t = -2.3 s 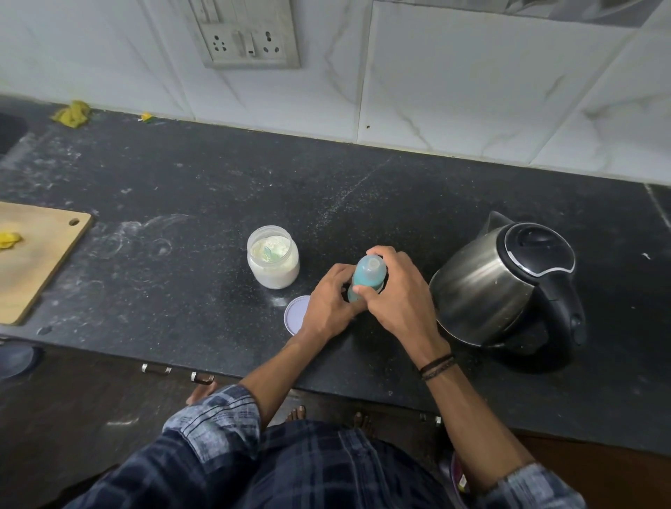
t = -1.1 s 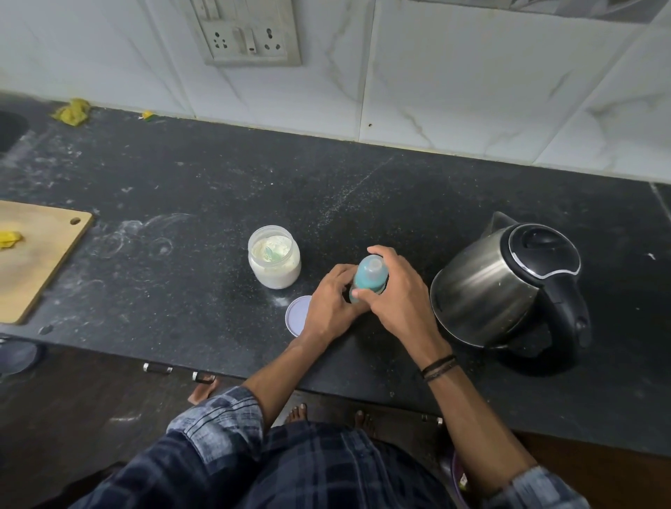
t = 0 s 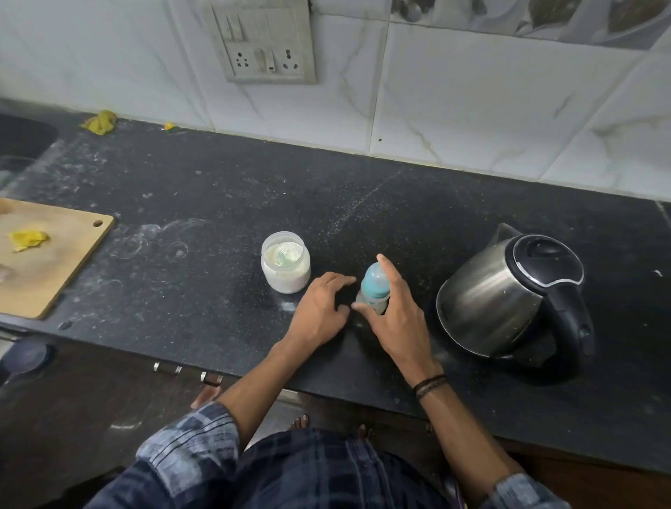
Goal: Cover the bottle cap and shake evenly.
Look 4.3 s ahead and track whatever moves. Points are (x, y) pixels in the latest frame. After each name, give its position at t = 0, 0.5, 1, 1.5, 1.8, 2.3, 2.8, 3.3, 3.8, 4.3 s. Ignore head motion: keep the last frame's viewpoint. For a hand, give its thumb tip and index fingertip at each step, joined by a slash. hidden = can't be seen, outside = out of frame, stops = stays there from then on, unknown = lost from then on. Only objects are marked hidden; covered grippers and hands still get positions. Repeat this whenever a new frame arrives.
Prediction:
baby bottle with teal collar and clear cap: (374, 291) (439, 215) (413, 237) (417, 238) (439, 240) (470, 235) (498, 230) (460, 229) (433, 245) (424, 237)
left hand: (341, 306)/(350, 278) (344, 317)/(340, 304) (330, 310)/(336, 306) (338, 322)/(337, 305) (341, 325)/(337, 306) (342, 328)/(337, 308) (341, 328)/(337, 309) (342, 326)/(337, 307) stops
right hand: (356, 306)/(382, 255) (413, 216)/(492, 184) (401, 222)/(463, 195) (413, 220)/(477, 188) (439, 215)/(507, 192) (487, 208)/(560, 199) (505, 200)/(564, 202) (466, 198)/(513, 204) (442, 215)/(468, 223) (423, 213)/(489, 196)

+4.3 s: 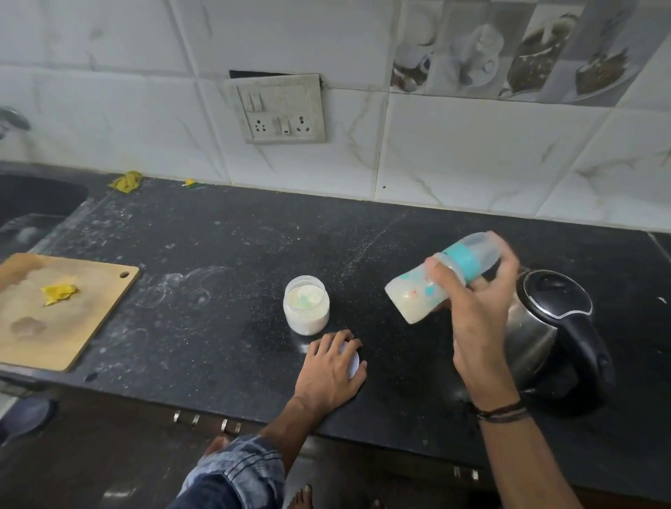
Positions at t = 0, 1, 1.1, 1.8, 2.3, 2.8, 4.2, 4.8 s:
baby bottle with teal collar and clear cap: (442, 277) (441, 273) (480, 264) (449, 274) (452, 272) (452, 276) (496, 260) (510, 256)
right hand: (440, 256)/(497, 238) (453, 250)/(492, 240) (482, 246)/(521, 245) (461, 250)/(501, 239) (466, 249)/(506, 239) (463, 254)/(505, 246) (502, 238)/(548, 235) (517, 233)/(552, 237)

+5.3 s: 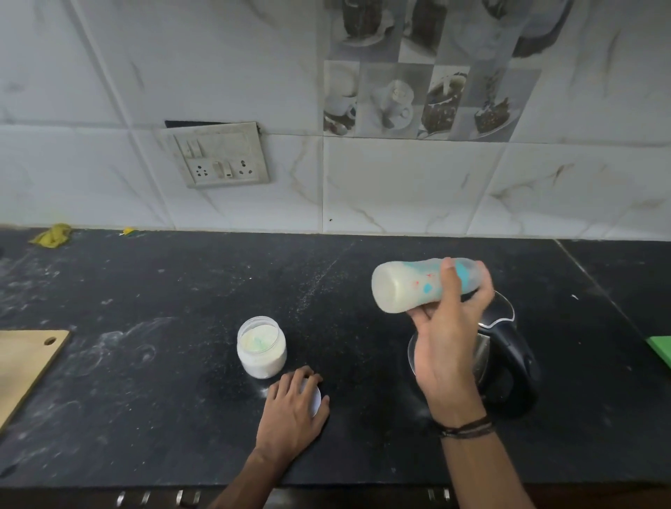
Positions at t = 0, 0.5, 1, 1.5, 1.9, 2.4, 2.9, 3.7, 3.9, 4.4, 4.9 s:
baby bottle with teal collar and clear cap: (426, 283) (444, 279) (440, 286) (441, 283) (408, 292) (404, 293) (411, 294) (416, 297) (400, 298) (408, 295) (425, 288)
right hand: (440, 257)/(462, 256) (427, 256)/(485, 247) (427, 265)/(476, 257) (428, 259)/(476, 258) (402, 268)/(447, 252) (398, 268)/(443, 249) (411, 267)/(451, 256) (418, 271)/(455, 265) (404, 270)/(441, 260) (414, 269)/(450, 263) (423, 262)/(460, 259)

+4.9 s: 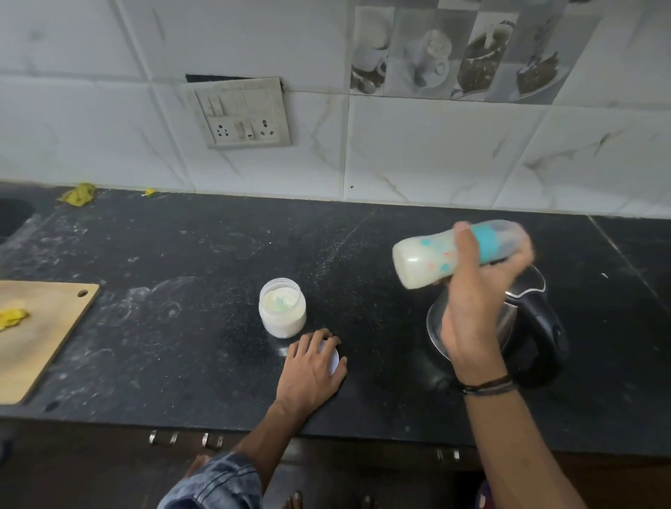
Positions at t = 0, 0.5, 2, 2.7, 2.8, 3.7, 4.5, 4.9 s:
baby bottle with teal collar and clear cap: (456, 253) (468, 253) (474, 250) (437, 264) (470, 257) (467, 258) (443, 263) (412, 284)
right hand: (457, 224)/(497, 224) (466, 226)/(501, 228) (479, 218)/(518, 220) (450, 231)/(489, 228) (475, 229)/(514, 232) (467, 229)/(508, 235) (445, 234)/(480, 233) (417, 253)/(434, 255)

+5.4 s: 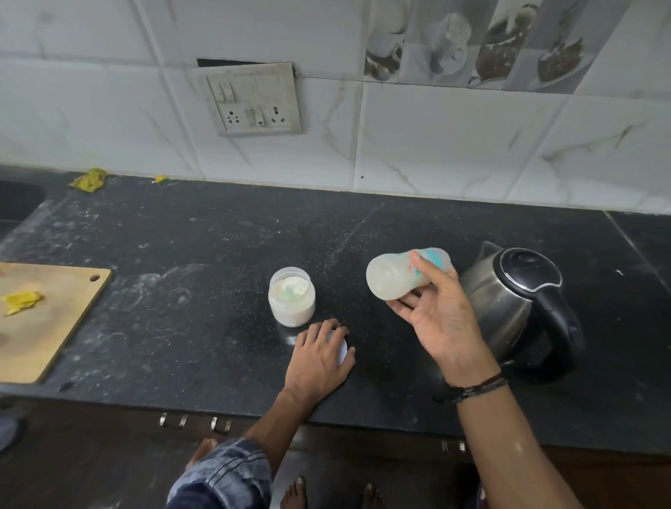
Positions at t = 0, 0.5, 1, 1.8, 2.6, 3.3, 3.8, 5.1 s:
baby bottle with teal collar and clear cap: (408, 272) (453, 251) (475, 250) (448, 252) (440, 255) (487, 247) (488, 249) (495, 245)
right hand: (406, 258)/(417, 253) (431, 235)/(489, 224) (466, 223)/(509, 227) (439, 225)/(485, 217) (450, 225)/(485, 227) (490, 223)/(519, 232) (493, 226)/(525, 236) (494, 217)/(529, 218)

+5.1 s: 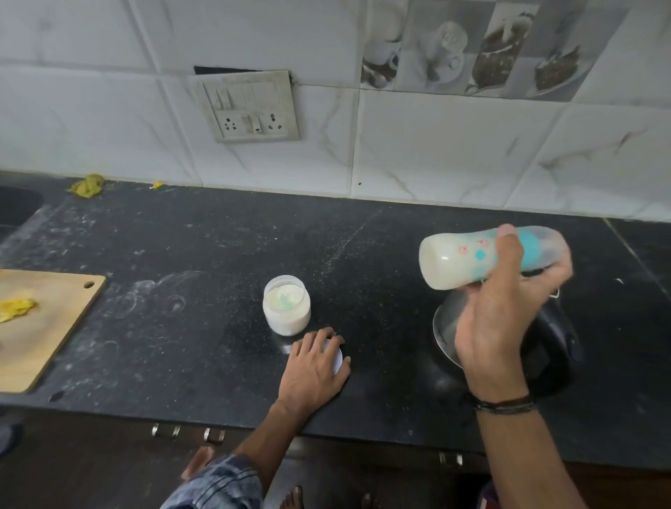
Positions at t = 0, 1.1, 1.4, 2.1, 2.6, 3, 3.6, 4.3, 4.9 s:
baby bottle with teal collar and clear cap: (490, 256) (445, 275) (460, 272) (462, 267) (465, 270) (451, 273) (478, 260) (415, 289) (379, 328)
right hand: (489, 228)/(525, 229) (461, 245)/(498, 238) (470, 244)/(509, 239) (472, 236)/(506, 236) (469, 239)/(498, 240) (460, 243)/(492, 236) (484, 233)/(504, 237) (400, 267)/(445, 239) (354, 332)/(384, 287)

